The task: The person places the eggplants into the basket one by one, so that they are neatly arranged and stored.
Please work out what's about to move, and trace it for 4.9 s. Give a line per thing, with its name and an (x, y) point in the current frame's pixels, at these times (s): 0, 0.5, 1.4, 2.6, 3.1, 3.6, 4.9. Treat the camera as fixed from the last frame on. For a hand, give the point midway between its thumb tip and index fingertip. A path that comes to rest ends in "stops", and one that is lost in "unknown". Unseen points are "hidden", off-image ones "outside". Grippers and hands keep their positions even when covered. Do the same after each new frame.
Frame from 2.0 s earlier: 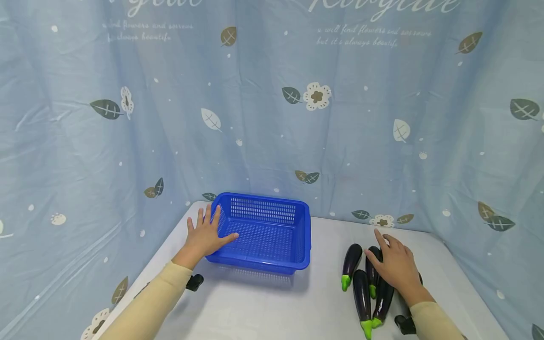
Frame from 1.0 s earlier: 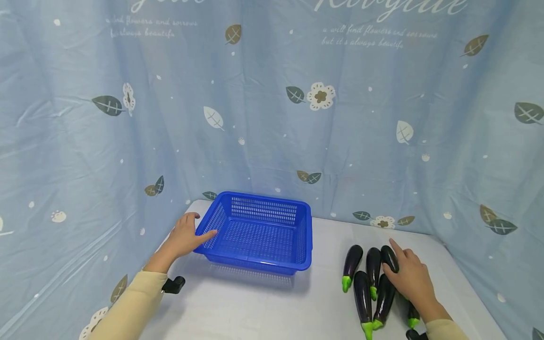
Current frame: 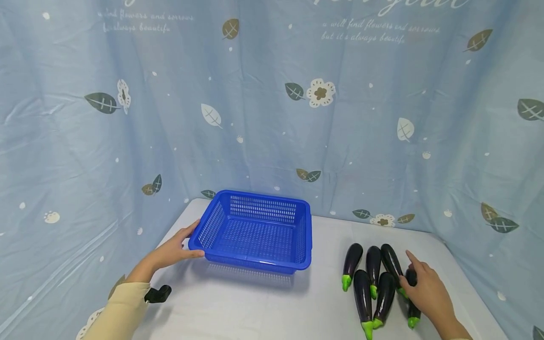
blue plastic basket: (255, 231) (255, 231) (255, 231) (259, 234) (261, 235) (265, 238) (276, 241)
purple eggplant with green stem: (413, 299) (413, 299) (415, 295) (410, 287) (404, 280) (395, 274) (375, 264)
left hand: (196, 238) (197, 238) (195, 237) (199, 241) (201, 243) (205, 245) (215, 249)
right hand: (407, 267) (415, 274) (413, 281) (413, 272) (407, 266) (398, 262) (376, 250)

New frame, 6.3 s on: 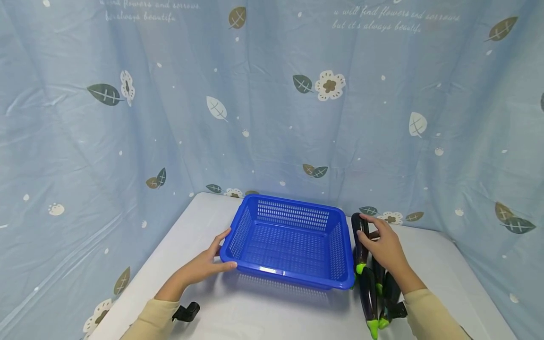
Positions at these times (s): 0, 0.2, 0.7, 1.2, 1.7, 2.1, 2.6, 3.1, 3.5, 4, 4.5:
purple eggplant with green stem: (360, 242) (358, 240) (347, 235) (333, 231) (323, 226) (311, 225) (297, 226) (286, 228) (279, 230) (274, 232) (268, 236)
right hand: (360, 225) (357, 223) (345, 219) (330, 216) (319, 210) (306, 210) (292, 211) (281, 213) (274, 216) (267, 220) (261, 224)

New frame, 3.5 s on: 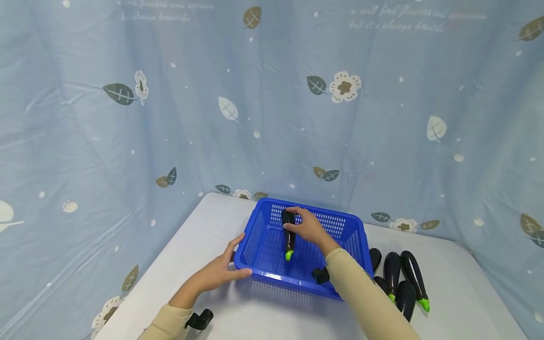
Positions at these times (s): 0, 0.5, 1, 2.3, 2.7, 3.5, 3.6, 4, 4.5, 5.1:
purple eggplant with green stem: (289, 234) (284, 236) (277, 240) (267, 243) stops
right hand: (283, 219) (276, 223) (270, 227) (269, 233) (278, 229) (299, 222) (303, 221) (316, 219) (328, 216) (344, 210)

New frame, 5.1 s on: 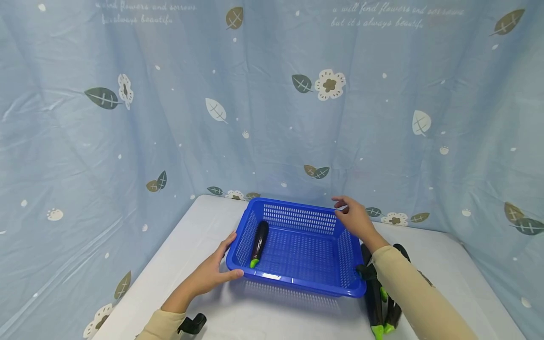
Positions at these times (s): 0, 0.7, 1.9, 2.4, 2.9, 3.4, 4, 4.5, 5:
purple eggplant with green stem: (403, 256) (403, 256) (403, 256) (403, 256) (403, 256) (403, 256) (403, 268) stops
right hand: (334, 207) (351, 213) (372, 236) (383, 240) (392, 245) (400, 250) (399, 255) stops

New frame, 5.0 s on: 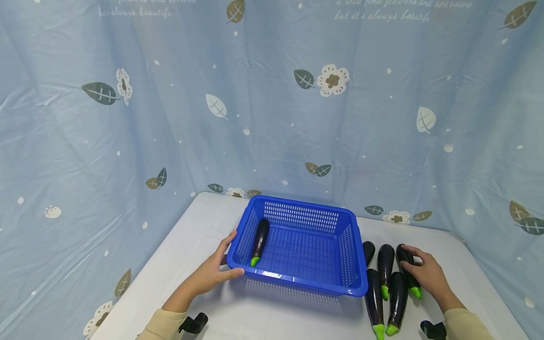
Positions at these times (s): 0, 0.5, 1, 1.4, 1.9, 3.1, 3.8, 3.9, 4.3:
purple eggplant with green stem: (409, 269) (409, 269) (410, 265) (408, 260) (402, 256) (387, 246) (376, 242) (375, 241) (368, 235)
right hand: (405, 256) (406, 256) (407, 252) (405, 247) (400, 244) (383, 233) (373, 228) (371, 227) (365, 220)

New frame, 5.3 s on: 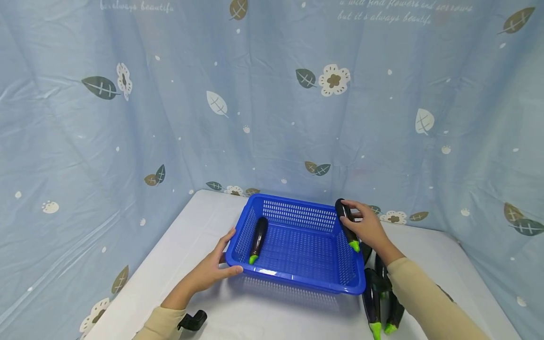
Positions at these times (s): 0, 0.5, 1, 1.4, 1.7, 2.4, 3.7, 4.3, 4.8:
purple eggplant with green stem: (347, 224) (340, 218) (327, 216) (316, 218) (308, 221) (296, 225) (277, 231) (274, 234) (272, 236)
right hand: (342, 211) (334, 205) (321, 203) (308, 206) (301, 210) (288, 215) (267, 224) stops

